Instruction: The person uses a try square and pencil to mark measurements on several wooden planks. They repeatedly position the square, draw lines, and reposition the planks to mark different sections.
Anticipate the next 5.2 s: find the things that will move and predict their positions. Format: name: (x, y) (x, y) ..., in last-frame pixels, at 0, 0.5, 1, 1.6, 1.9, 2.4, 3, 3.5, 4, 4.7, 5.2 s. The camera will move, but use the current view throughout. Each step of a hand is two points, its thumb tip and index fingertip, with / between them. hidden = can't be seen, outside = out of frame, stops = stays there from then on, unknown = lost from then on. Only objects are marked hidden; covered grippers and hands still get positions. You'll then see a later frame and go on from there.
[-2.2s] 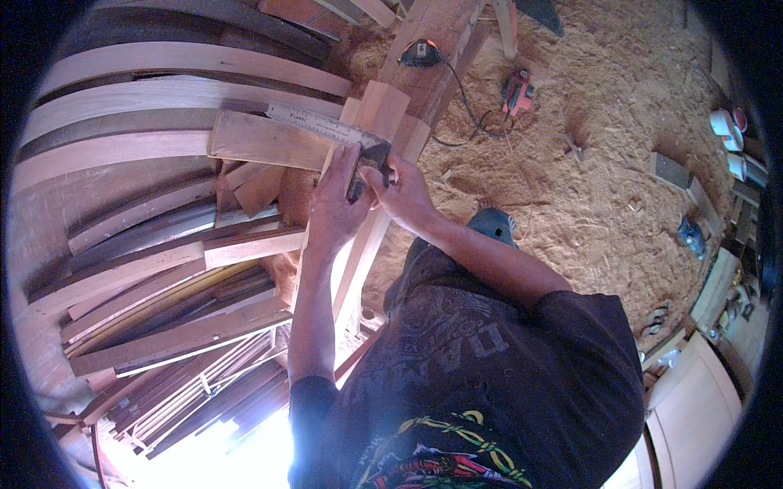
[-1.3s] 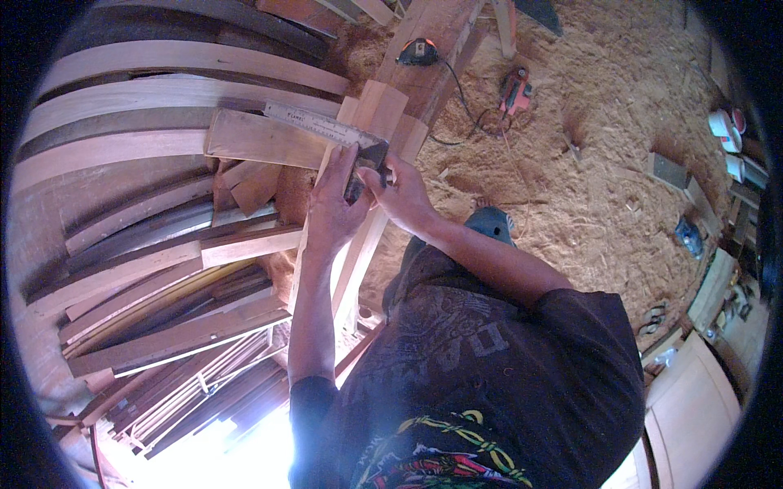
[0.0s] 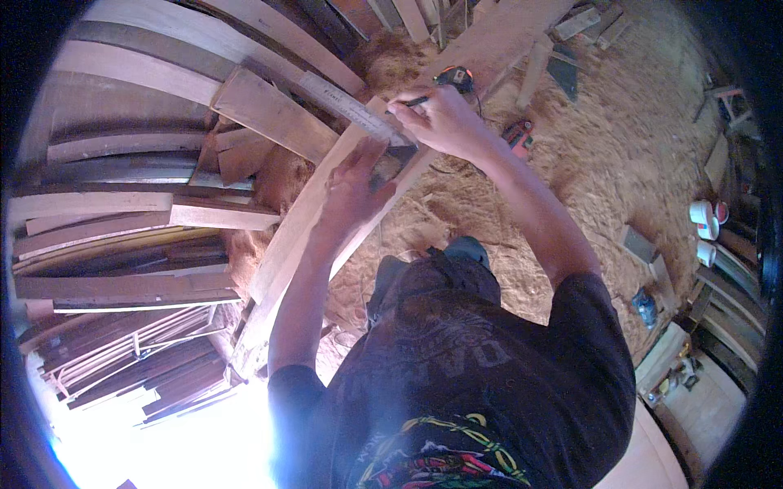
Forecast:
metal try square with red handle: (362, 117) (367, 145) (306, 168) (272, 298) (262, 301) (256, 292) (382, 139) (373, 121) stops
dark blue pencil: (414, 103) (530, 176) (488, 154) (263, 234) (266, 261) (285, 290) (440, 182) (415, 169) (411, 169) (427, 108) (442, 118)
left hand: (388, 185)/(380, 140) (374, 192)/(354, 165) (315, 232)/(305, 221) (300, 318)/(298, 308) (284, 316)/(285, 305) (291, 306)/(267, 296) (403, 204)/(372, 146) (391, 182)/(383, 138) (392, 178)/(382, 137) (402, 178)/(390, 137) (403, 178)/(390, 138)
right hand: (396, 110)/(396, 106) (513, 171)/(509, 178) (477, 154)/(474, 147) (257, 244)/(259, 239) (262, 274)/(261, 267) (285, 320)/(276, 291) (412, 176)/(409, 170) (394, 159)/(389, 156) (390, 159)/(386, 158) (402, 109)/(405, 106) (420, 123)/(422, 121)

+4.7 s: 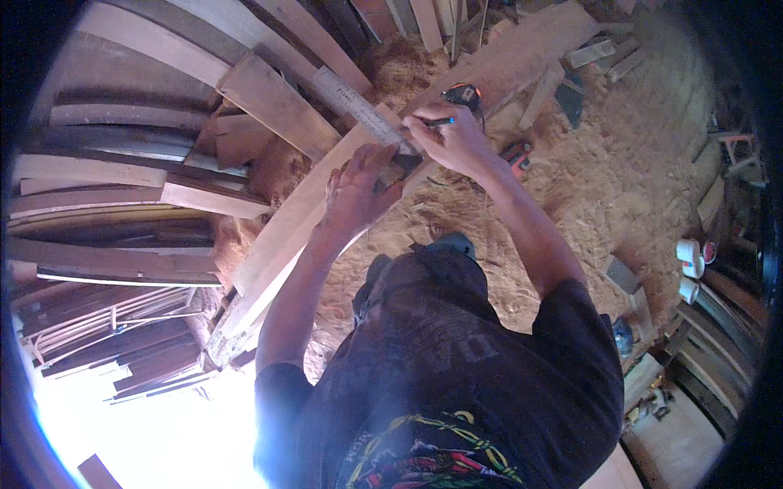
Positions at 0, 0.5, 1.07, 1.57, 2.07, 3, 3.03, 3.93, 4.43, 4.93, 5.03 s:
metal try square with red handle: (373, 122) (377, 123) (328, 179) (254, 287) (241, 286) stops
dark blue pencil: (433, 123) (446, 134) (445, 163) (260, 240) (247, 271) (244, 276) (244, 276) (210, 296) (209, 290) (217, 278) (226, 278)
left hand: (399, 188)/(392, 146) (399, 188)/(392, 147) (333, 227)/(332, 213) (278, 309)/(284, 295) (255, 300)/(260, 288) stops
right hand: (408, 121)/(412, 118) (424, 137)/(426, 135) (422, 154)/(413, 147) (253, 253)/(252, 247) (245, 285)/(246, 275) (245, 288)/(244, 280) (245, 288)/(244, 280) (203, 302)/(218, 297) (213, 299)/(222, 293) (211, 282)/(225, 281) (218, 280)/(233, 281)

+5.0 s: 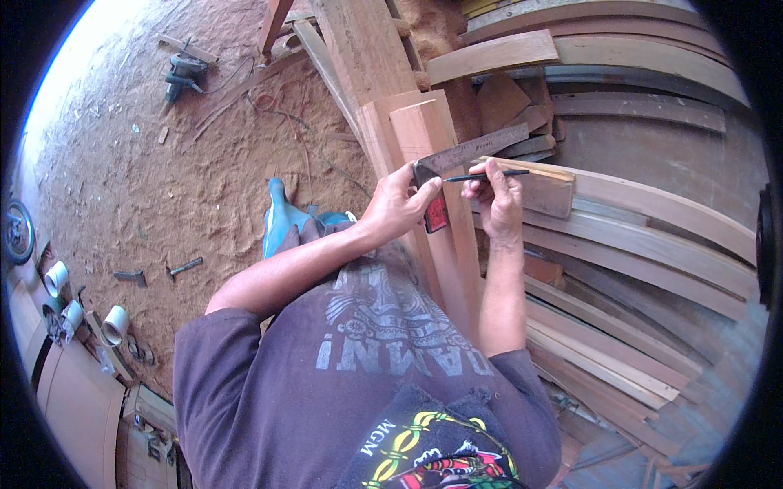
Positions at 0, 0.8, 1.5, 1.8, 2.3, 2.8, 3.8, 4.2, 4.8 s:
metal try square with red handle: (455, 155) (452, 149) (453, 150) (453, 150) (453, 149) (453, 149) (448, 153) (467, 141) (486, 194)
dark blue pencil: (487, 175) (480, 184) (479, 184) (480, 183) (479, 182) (479, 179) (483, 132) (436, 170) (470, 272)
left hand: (437, 180)/(432, 176) (433, 173)/(429, 173) (434, 175)/(429, 174) (434, 175)/(429, 174) (433, 174)/(428, 172) (435, 175)/(430, 171) (435, 173)/(429, 169) (432, 174)/(429, 169) (475, 222)/(471, 201)
right hand: (494, 161)/(474, 171) (488, 171)/(467, 179) (487, 171)/(466, 178) (487, 171)/(466, 178) (487, 169)/(466, 178) (488, 166)/(467, 174) (472, 120)/(461, 132) (424, 163)/(424, 153) (441, 272)/(465, 256)

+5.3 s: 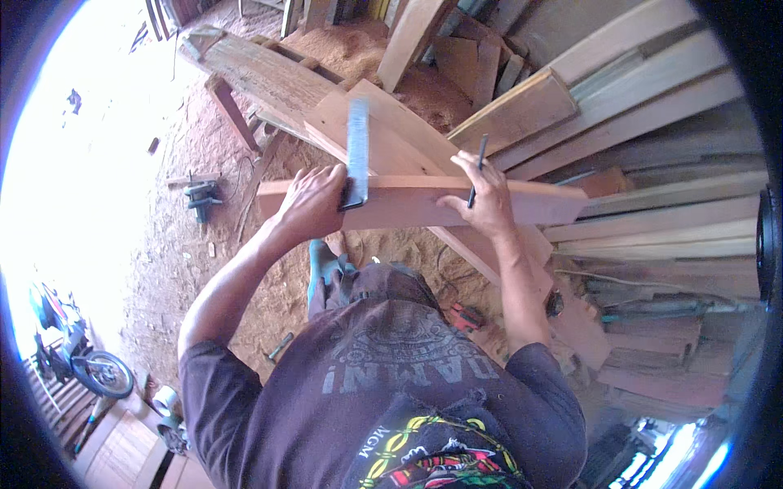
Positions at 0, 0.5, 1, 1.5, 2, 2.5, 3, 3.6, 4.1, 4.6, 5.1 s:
metal try square with red handle: (357, 161) (343, 271) (354, 282) (363, 289) (384, 282) (298, 260) (302, 202) (385, 152) (382, 137) stops
dark blue pencil: (477, 172) (423, 293) (436, 278) (449, 262) (464, 245) (536, 252) (507, 206) (499, 215) (504, 197) (434, 115) (388, 104)
planed light wooden plank: (410, 202) (420, 235) (435, 231) (410, 232) (436, 247) (482, 228) (461, 209) (436, 196) (429, 187) stops
left hand: (342, 203)/(336, 183) (354, 289)/(343, 277) (373, 295)/(367, 289) (376, 289)/(382, 294) (397, 277)/(398, 275) (311, 276)/(313, 263) (315, 248)/(313, 229) (373, 187)/(380, 183) (377, 164)/(379, 164) stops
right hand: (451, 193)/(458, 169) (410, 291)/(413, 274) (410, 298)/(415, 281) (388, 292)/(406, 254) (420, 277)/(458, 234) (507, 291)/(527, 245) (477, 252)/(495, 199) (473, 259)/(485, 202) (475, 236)/(489, 178) (409, 113)/(407, 89) (375, 106)/(371, 106)

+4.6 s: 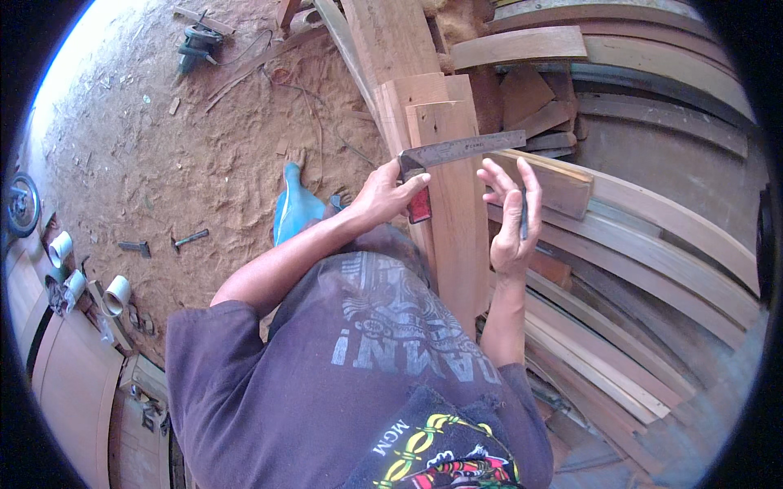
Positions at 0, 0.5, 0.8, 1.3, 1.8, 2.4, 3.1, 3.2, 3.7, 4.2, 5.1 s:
metal try square with red handle: (445, 152) (445, 153) (443, 154) (440, 155) (433, 155) (439, 152) (436, 154) (441, 154) (460, 150) (453, 249) (443, 317)
dark blue pencil: (525, 213) (499, 163) (493, 154) (482, 140) (467, 134) (476, 135) (472, 131) (489, 132) (408, 168) (454, 271) (395, 331)
planed light wooden plank: (458, 240) (458, 240) (458, 240) (458, 240) (458, 240) (458, 240) (458, 240) (458, 240) (458, 240) (458, 240) (443, 253)
left hand: (426, 178)/(422, 170) (427, 179)/(423, 172) (427, 181)/(421, 170) (428, 180)/(420, 168) (428, 178)/(421, 171) (427, 178)/(420, 170) (426, 177)/(420, 170) (425, 177)/(420, 170) (416, 190)/(412, 179) (430, 275)/(434, 253) (415, 261)/(476, 257)
right hand: (511, 194)/(520, 158) (489, 155)/(480, 142) (481, 145)/(471, 137) (473, 133)/(460, 133) (450, 131)/(444, 137) (466, 126)/(456, 134) (456, 128)/(449, 134) (474, 125)/(468, 132) (400, 166)/(404, 162) (420, 275)/(441, 267) (413, 328)/(413, 316)

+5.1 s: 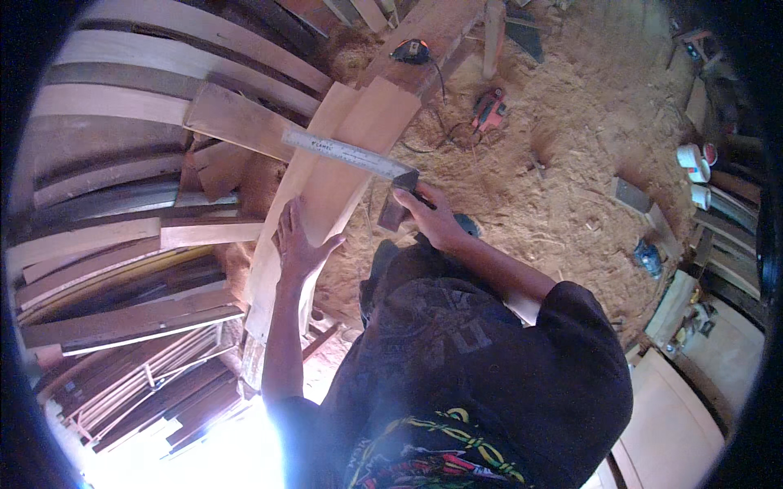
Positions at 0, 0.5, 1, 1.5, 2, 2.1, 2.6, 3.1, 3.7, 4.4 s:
metal try square with red handle: (367, 160) (362, 129) (365, 124) (365, 125) (365, 125) (365, 125) (365, 126) (372, 129) (365, 116) (372, 131)
dark blue pencil: (422, 199) (400, 172) (399, 172) (397, 173) (398, 173) (398, 173) (400, 173) (440, 152) (398, 103) (443, 147)
left hand: (343, 238)/(294, 196) (384, 188)/(361, 129) (379, 182)/(367, 129) (378, 182)/(367, 129) (378, 180)/(368, 129) (379, 180)/(368, 129) (379, 181)/(368, 130) (391, 185)/(374, 132) (405, 183)/(383, 131) (399, 191)/(377, 140)
right hand: (399, 191)/(394, 189) (378, 161)/(371, 161) (378, 159)/(372, 156) (375, 162)/(369, 156) (375, 161)/(369, 156) (375, 161)/(369, 156) (377, 160)/(371, 157) (422, 144)/(418, 135) (379, 108)/(375, 102) (424, 144)/(424, 141)

